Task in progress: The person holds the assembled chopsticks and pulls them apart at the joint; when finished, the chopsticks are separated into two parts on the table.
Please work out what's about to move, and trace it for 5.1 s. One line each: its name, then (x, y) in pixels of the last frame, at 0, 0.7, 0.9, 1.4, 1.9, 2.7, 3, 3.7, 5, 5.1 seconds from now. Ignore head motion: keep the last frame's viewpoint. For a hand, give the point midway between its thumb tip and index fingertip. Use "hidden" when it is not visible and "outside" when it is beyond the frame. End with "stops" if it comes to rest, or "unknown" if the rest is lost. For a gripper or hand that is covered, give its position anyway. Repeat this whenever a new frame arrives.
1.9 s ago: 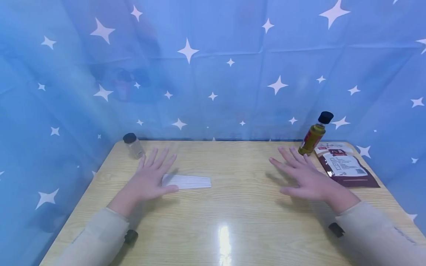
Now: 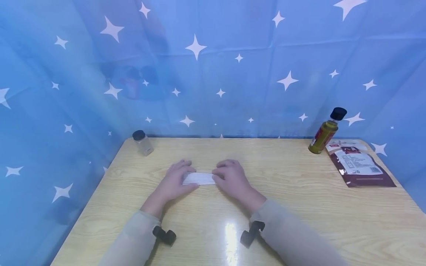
white chopstick handle half: hidden (191, 173) (192, 172) (190, 168) (189, 169) (192, 168) (197, 170) (211, 172) (251, 171) (250, 171)
white chopstick tip half: hidden (210, 175) (212, 173) (211, 168) (211, 169) (214, 168) (219, 170) (233, 172) (273, 171) (272, 171)
left hand: (202, 178) (201, 178) (201, 178) (194, 168) (194, 169) (194, 169) (199, 170) (213, 171) (251, 172) (251, 171)
right hand: (218, 175) (219, 176) (221, 174) (224, 169) (222, 170) (226, 170) (232, 172) (247, 173) (286, 172) (285, 172)

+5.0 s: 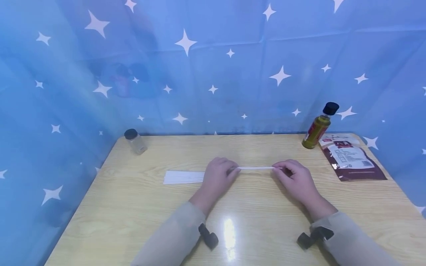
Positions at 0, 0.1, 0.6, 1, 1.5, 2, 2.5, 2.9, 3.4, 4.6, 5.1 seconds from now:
left hand: (245, 169) (245, 168) (246, 168) (247, 169) (243, 168) (244, 168) (241, 167) (241, 167) (241, 167) (239, 165) (236, 171)
right hand: (279, 168) (279, 168) (272, 168) (268, 169) (274, 166) (274, 166) (276, 166) (276, 168) (276, 169) (261, 170) (252, 170)

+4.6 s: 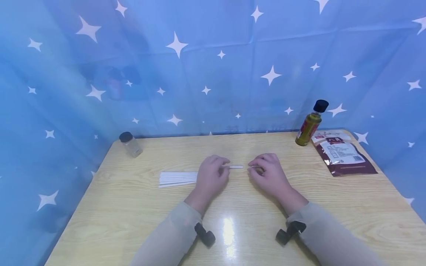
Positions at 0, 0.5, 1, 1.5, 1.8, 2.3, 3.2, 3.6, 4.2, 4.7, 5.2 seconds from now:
white chopstick handle half: (172, 173) (172, 173) (172, 173) (172, 173) (172, 173) (172, 173) (177, 173) (175, 170) (175, 170) (178, 171) (183, 171)
white chopstick tip half: (193, 173) (193, 173) (193, 173) (193, 173) (193, 173) (193, 173) (195, 173) (196, 171) (196, 172) (199, 171) (205, 172)
left hand: (234, 165) (230, 170) (219, 171) (198, 173) (187, 168) (181, 172) (184, 172) (181, 170) (182, 171) (186, 171) (192, 172)
right hand: (255, 168) (246, 169) (229, 173) (207, 178) (199, 176) (204, 173) (206, 173) (207, 170) (206, 173) (210, 172) (216, 172)

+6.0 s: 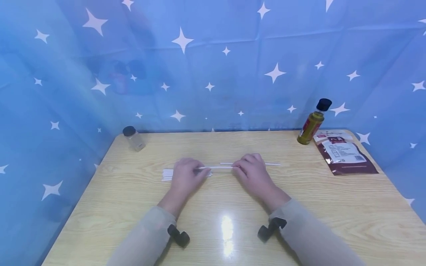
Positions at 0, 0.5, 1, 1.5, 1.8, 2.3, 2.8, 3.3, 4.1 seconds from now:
white chopstick handle half: (206, 168) (217, 167) (225, 166) (226, 167) (230, 167) (238, 165) (239, 167) stops
white chopstick tip half: (227, 167) (238, 167) (246, 167) (246, 166) (252, 167) (257, 167) stops
left hand: (212, 169) (224, 169) (230, 169) (231, 169) (236, 170) (242, 166) (243, 168) stops
right hand: (238, 168) (249, 167) (257, 167) (258, 167) (263, 168) (267, 167) (264, 169) stops

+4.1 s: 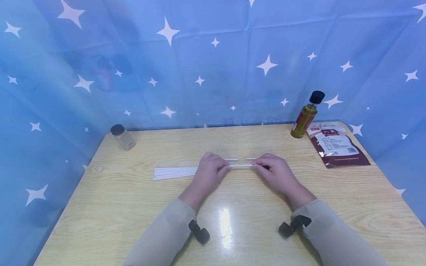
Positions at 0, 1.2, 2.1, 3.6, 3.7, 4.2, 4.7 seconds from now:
white chopstick handle half: (232, 166) (229, 164) (223, 162) (231, 158) stops
white chopstick tip half: (250, 166) (253, 164) (256, 162) (253, 157) stops
left hand: (236, 167) (233, 165) (229, 160) (235, 157) stops
right hand: (258, 166) (263, 164) (265, 162) (262, 155) stops

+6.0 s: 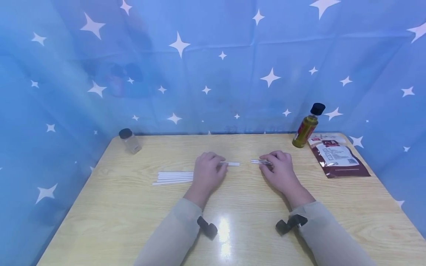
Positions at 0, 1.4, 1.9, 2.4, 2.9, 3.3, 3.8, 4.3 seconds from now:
left hand: (231, 162) (180, 168) (180, 171) (183, 171) stops
right hand: (266, 162) (220, 165) (209, 174) (206, 174) (208, 174) stops

